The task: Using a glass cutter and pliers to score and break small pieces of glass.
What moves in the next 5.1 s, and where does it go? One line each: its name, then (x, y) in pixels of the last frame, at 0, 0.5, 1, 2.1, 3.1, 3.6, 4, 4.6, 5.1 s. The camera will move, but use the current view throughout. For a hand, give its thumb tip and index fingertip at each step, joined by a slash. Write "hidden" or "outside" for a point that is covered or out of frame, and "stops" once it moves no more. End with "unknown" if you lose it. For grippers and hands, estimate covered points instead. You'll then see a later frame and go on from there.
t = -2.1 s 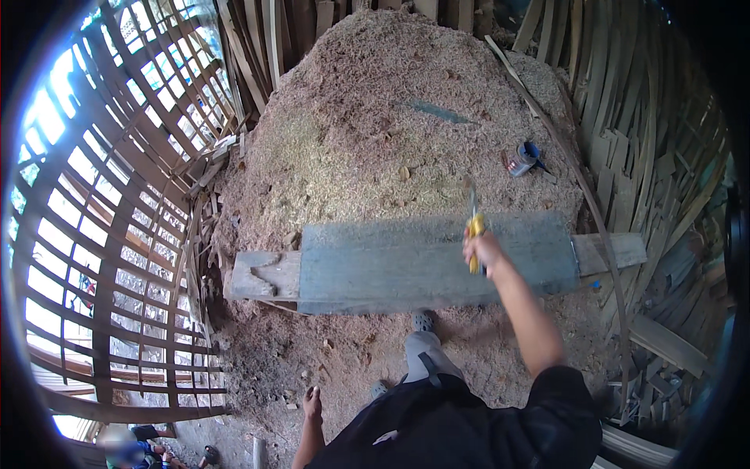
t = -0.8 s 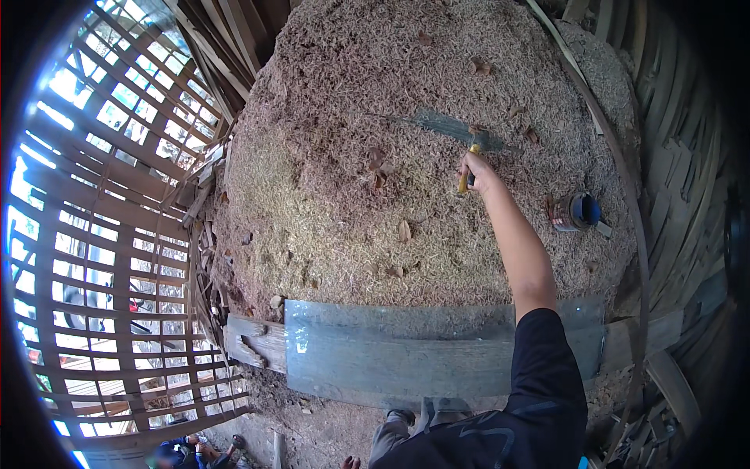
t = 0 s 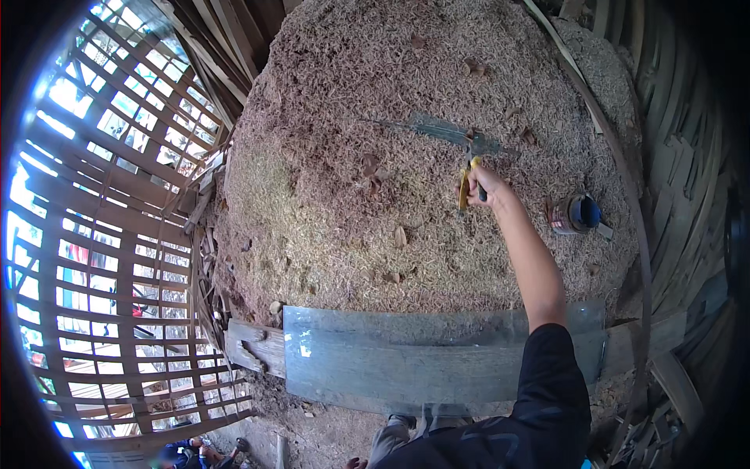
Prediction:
yellow-handled pliers: (472, 171) (495, 348) (499, 390) (498, 398) outside (412, 458) (408, 454) (404, 449) (390, 432)
folded dry brown leaf: (472, 134) (472, 134) (464, 130) (450, 127) (350, 436) (380, 421) stops
left hand: (381, 458)/(372, 452) (449, 198)/(444, 183) (451, 136)/(457, 129) (440, 127)/(435, 128) (346, 438)/(347, 433) (376, 421)/(375, 417) (367, 419)/(365, 417) (372, 419)/(371, 415) (373, 418)/(373, 414)
right hand: (467, 179)/(469, 179) (501, 371)/(483, 350) (500, 412)/(489, 391) (496, 416)/(492, 393) outside outside/(406, 457) (407, 468)/(402, 451) (403, 465)/(397, 451) (389, 449)/(390, 429)

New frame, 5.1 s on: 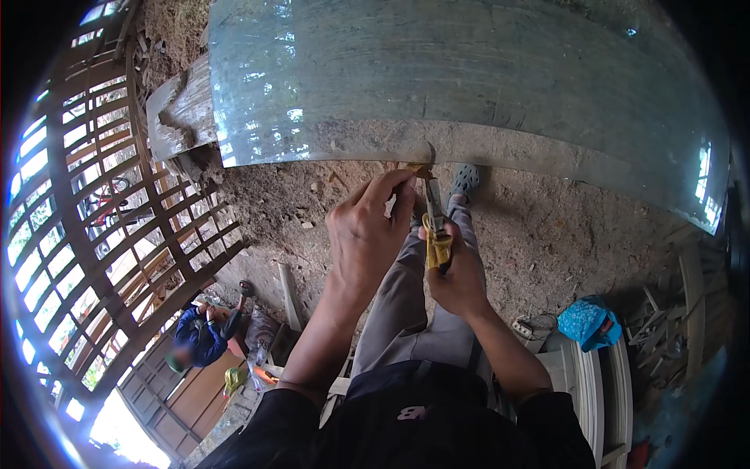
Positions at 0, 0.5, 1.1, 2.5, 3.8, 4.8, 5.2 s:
yellow-handled pliers: (436, 229) (421, 226) (420, 224) (427, 222) (433, 214) (452, 256) (531, 170)
folded dry brown leaf: (424, 168) (429, 164) (432, 160) (438, 160) (441, 155) (440, 195) (516, 94)
left hand: (408, 183)/(406, 174) (411, 175)/(407, 167) (412, 174)/(408, 166) (411, 152)/(405, 144) unknown
right hand: (436, 268)/(434, 222) (418, 260)/(423, 212) (412, 260)/(421, 210) (410, 262)/(418, 232) (415, 252)/(421, 218) (447, 288)/(453, 249) (526, 221)/(524, 183)

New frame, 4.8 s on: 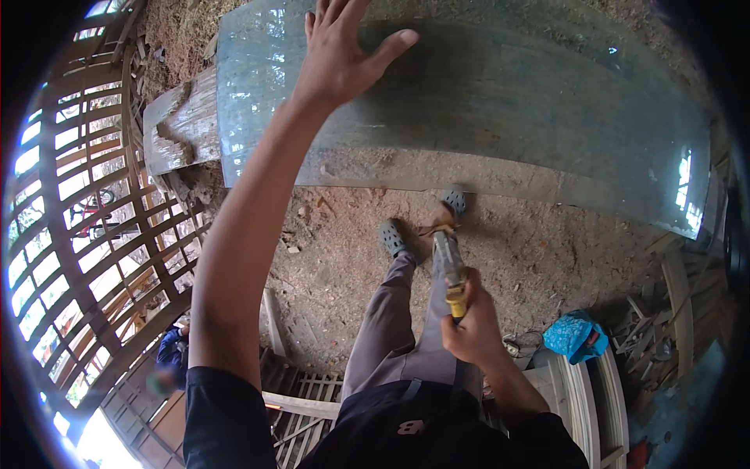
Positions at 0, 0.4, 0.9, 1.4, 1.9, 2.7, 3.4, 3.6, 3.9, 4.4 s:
yellow-handled pliers: (452, 279) (526, 197) (524, 216) (497, 254) (454, 300) (417, 249) (411, 242) (412, 243) (413, 240) (417, 238)
folded dry brown leaf: (441, 222) (514, 126) (515, 123) (489, 79) (404, 220) (415, 186) (418, 179) (419, 178) stops
left hand: (411, 35)/outside (475, 150)/(460, 109) (505, 136)/(493, 121) (469, 76)/(454, 71) (385, 234)/(383, 227) (399, 195)/(391, 186) (400, 191)/(392, 183) (391, 181)/(385, 172) (336, 61)/(318, 39) (340, 50)/(329, 32)
right hand: (448, 309)/(453, 272) (522, 243)/(520, 209) (515, 259)/(506, 217) (506, 309)/(475, 259) (462, 333)/(439, 302) (417, 286)/(417, 246) (403, 281)/(406, 241) (396, 280)/(406, 244) (395, 278)/(404, 248) (400, 274)/(407, 243)

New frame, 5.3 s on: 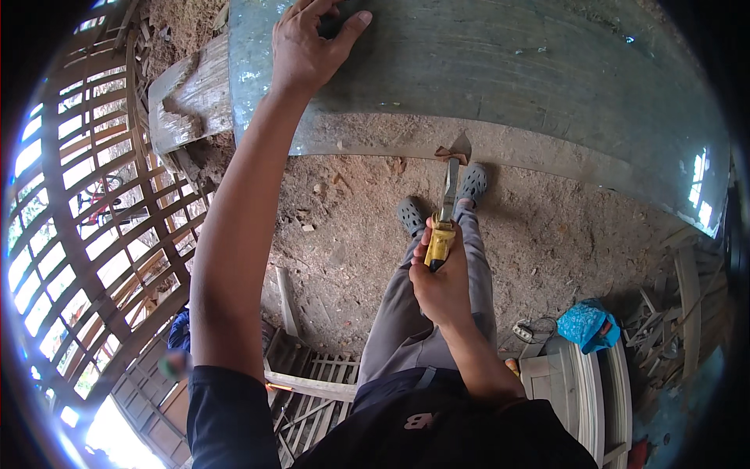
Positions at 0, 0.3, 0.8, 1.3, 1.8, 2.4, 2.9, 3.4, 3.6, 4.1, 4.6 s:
yellow-handled pliers: (444, 223) (444, 218) (443, 214) (441, 224) (519, 221) (521, 181) (529, 218) (466, 280) (455, 264) (432, 229) (426, 219)
folded dry brown leaf: (455, 150) (456, 150) (454, 151) (448, 169) (521, 139) (528, 93) (488, 50) (404, 184) (420, 163) (428, 156) (432, 148)
left hand: (368, 14)/outside (367, 14)/outside (367, 15)/outside (367, 15)/outside (441, 77)/(424, 30) (520, 109)/(507, 91) (471, 47)/(451, 41) (388, 201)/(385, 188) (405, 179)/(400, 166) (415, 163)/(407, 151) (414, 162)/(404, 149)
right hand: (414, 263)/(426, 225) (421, 258)/(430, 222) (421, 254)/(429, 223) (428, 261)/(435, 231) (492, 278)/(498, 234) (500, 246)/(494, 191) (543, 301)/(495, 219) (475, 329)/(449, 288) (459, 312)/(436, 272) (421, 277)/(421, 241) (407, 265)/(415, 231)

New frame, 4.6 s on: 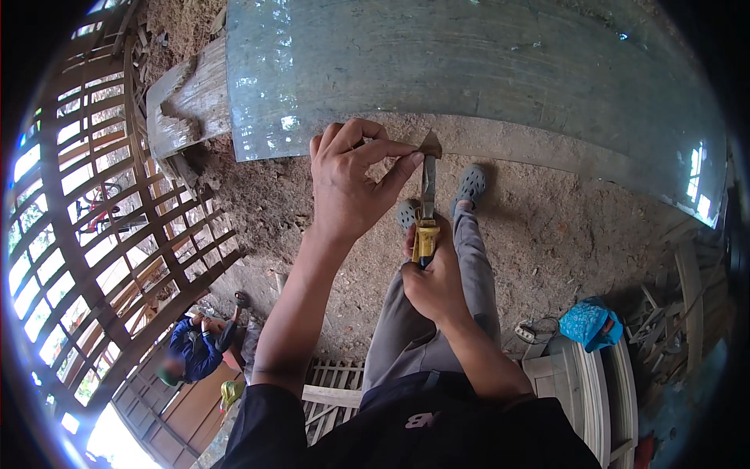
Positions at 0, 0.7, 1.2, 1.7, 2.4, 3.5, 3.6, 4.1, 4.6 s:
yellow-handled pliers: (427, 218) (424, 211) (425, 210) (422, 211) (493, 158) (491, 246) (478, 274) (429, 248) (414, 219)
folded dry brown leaf: (430, 147) (433, 145) (431, 143) (423, 152) (480, 61) (392, 80) (376, 142) (406, 153) (410, 149)
left hand: (412, 160)/(402, 147) (411, 156)/(403, 142) (419, 49)/outside (421, 52)/outside (464, 85)/(437, 43) (358, 83)/(348, 83) (359, 155)/(346, 154) (398, 172)/(389, 157) (397, 158)/(386, 148)
right hand: (408, 266)/(416, 231) (410, 252)/(416, 215) (409, 246)/(418, 222) (412, 246)/(421, 221) (468, 196)/(463, 166) (497, 312)/(465, 243) (497, 340)/(455, 271) (428, 299)/(410, 257) (399, 266)/(402, 232)

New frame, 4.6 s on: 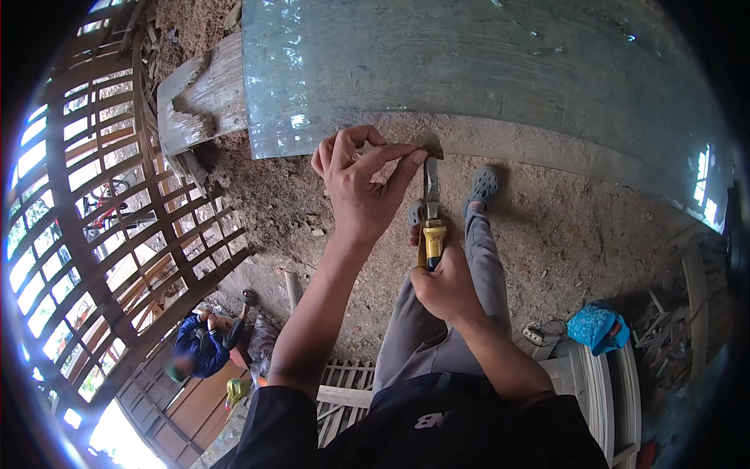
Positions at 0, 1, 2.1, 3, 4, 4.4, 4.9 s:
yellow-handled pliers: (432, 220) (427, 213) (426, 207) (485, 223) (489, 184) (455, 289) (436, 268)
folded dry brown leaf: (431, 150) (434, 144) (428, 143) (478, 140) (489, 46) (392, 168) (413, 177)
left hand: (418, 159)/(408, 148) (415, 154)/(404, 145) (432, 81)/(398, 5) (449, 132)/(427, 78) (481, 33)/(468, 27) (375, 174)/(369, 174) (398, 178)/(392, 174)
right hand: (417, 268)/(420, 233) (410, 256)/(418, 221) (415, 245)/(418, 217) (455, 279)/(460, 240) (491, 244)/(472, 220) (464, 338)/(437, 294) (445, 318)/(419, 272)

